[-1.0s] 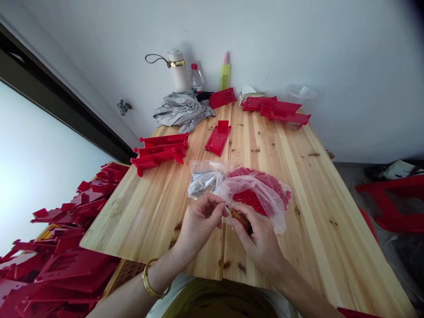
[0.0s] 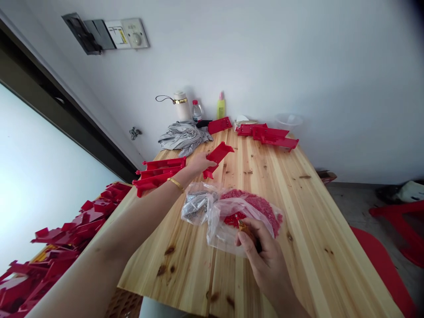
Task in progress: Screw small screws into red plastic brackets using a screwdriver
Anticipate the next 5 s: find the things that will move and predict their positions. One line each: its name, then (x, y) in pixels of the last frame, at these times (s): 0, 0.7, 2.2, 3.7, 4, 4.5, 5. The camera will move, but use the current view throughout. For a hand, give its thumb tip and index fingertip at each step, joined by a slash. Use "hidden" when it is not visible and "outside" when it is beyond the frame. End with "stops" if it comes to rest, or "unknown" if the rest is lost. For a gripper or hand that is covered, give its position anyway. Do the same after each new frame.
amber-handled screwdriver: (246, 230) (224, 218) (195, 258) (252, 260) (253, 260) (241, 266) (239, 252)
red plastic bracket: (217, 157) (210, 193) (169, 189) (153, 196) stops
left hand: (219, 164)/(215, 159) (206, 213)/(209, 197) (160, 212)/(161, 199) (232, 223)/(234, 226) (234, 226)/(237, 230) (225, 251)/(223, 243) (201, 219)/(204, 220)
right hand: (243, 233)/(238, 226) (218, 219)/(217, 213) (188, 260)/(193, 269) (246, 258)/(242, 262) (247, 257)/(243, 261) (233, 268)/(230, 261) (232, 253)/(229, 249)

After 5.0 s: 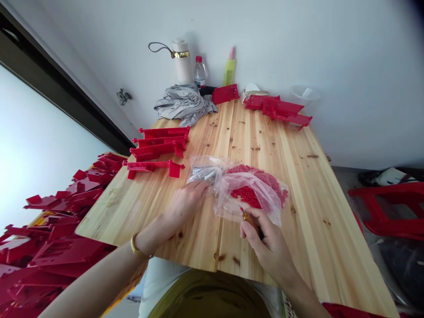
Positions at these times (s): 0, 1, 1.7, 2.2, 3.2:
amber-handled screwdriver: (251, 222) (238, 214) (235, 214) stops
left hand: (208, 191)/(211, 192) (203, 185)/(205, 182) (204, 189)/(208, 190) (204, 194)/(209, 196) (226, 203)/(226, 204)
right hand: (245, 222)/(240, 218) (231, 213)/(228, 211) (229, 212)/(225, 211) (229, 214)/(227, 212) (230, 218)/(226, 211)

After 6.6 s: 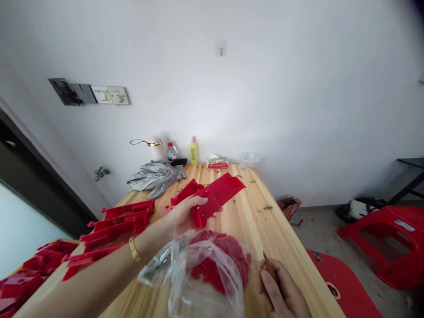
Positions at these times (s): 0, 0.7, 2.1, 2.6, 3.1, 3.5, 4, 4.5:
amber-handled screwdriver: hidden (206, 294) outside outside (230, 302) (226, 312) (195, 314) (186, 312)
red plastic bracket: (216, 195) (194, 265) (119, 267) (120, 217) (123, 220) stops
left hand: (212, 200)/(219, 199) (182, 300)/(187, 268) (111, 290)/(116, 265) (104, 225)/(115, 216) (179, 276)/(184, 277) (198, 282)/(198, 285) (170, 283)/(176, 286) (164, 285)/(171, 292)

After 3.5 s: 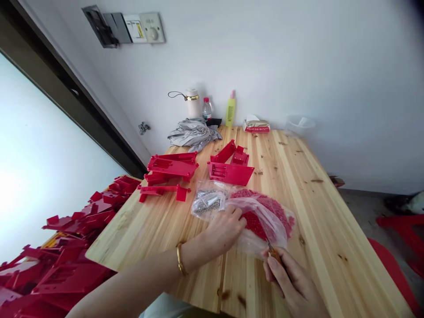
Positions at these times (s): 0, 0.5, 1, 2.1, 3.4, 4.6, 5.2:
amber-handled screwdriver: (274, 254) (251, 249) (242, 245) (239, 248) (234, 234) (233, 235) (246, 231)
left hand: (240, 227)/(240, 228) (230, 223)/(231, 225) (223, 223)/(226, 228) (226, 235)/(228, 234) (210, 211)/(215, 210) (221, 219)/(222, 221) (225, 191)/(228, 187)
right hand: (269, 259)/(262, 262) (245, 250)/(236, 246) (234, 243)/(228, 240) (232, 247)/(227, 245) (229, 233)/(231, 247) (226, 234)/(223, 237) (239, 230)/(233, 228)

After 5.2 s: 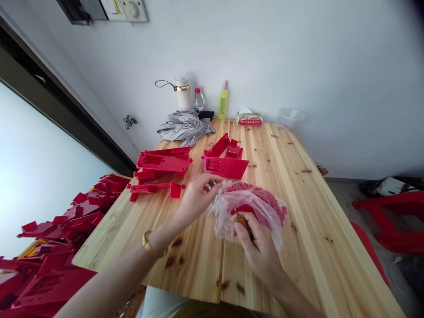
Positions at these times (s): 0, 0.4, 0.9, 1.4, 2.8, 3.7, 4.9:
amber-handled screwdriver: (243, 223) (253, 226) (256, 205) (246, 206) (256, 248) (260, 244) (247, 229)
red plastic bracket: (225, 167) (228, 162) (238, 175) (240, 193) (164, 170) (162, 181) (162, 181)
left hand: (221, 185)/(224, 182) (221, 168)/(229, 158) (238, 192)/(243, 181) (239, 207)/(244, 191) (180, 163)/(183, 155) (247, 222)/(245, 225) (211, 202)/(212, 206)
right hand: (236, 224)/(230, 222) (249, 226)/(241, 227) (250, 204)/(244, 204) (249, 210)/(244, 203) (251, 250)/(247, 260) (255, 244)/(247, 243) (242, 229)/(242, 241)

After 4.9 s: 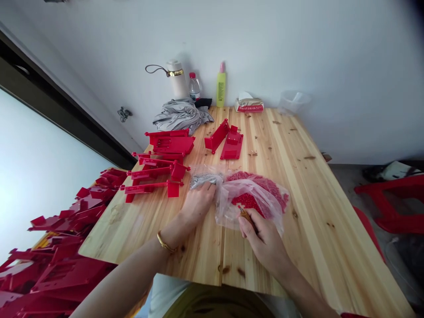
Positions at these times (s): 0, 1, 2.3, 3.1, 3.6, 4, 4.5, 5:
amber-handled screwdriver: (246, 217) (233, 220) (271, 209) (257, 191) (247, 191) (249, 193) (245, 190) (250, 196)
red plastic bracket: (233, 144) (233, 144) hidden (243, 175) (239, 179) (236, 179) (235, 182) (239, 186)
left hand: (210, 192)/(212, 195) (220, 206)/(221, 208) unknown
right hand: (242, 217)/(242, 229) (227, 220)/(223, 222) (268, 210)/(258, 216) (252, 191)/(246, 193) (249, 192)/(247, 191) (245, 191)/(243, 198) (253, 194)/(248, 192) (250, 197)/(247, 201)

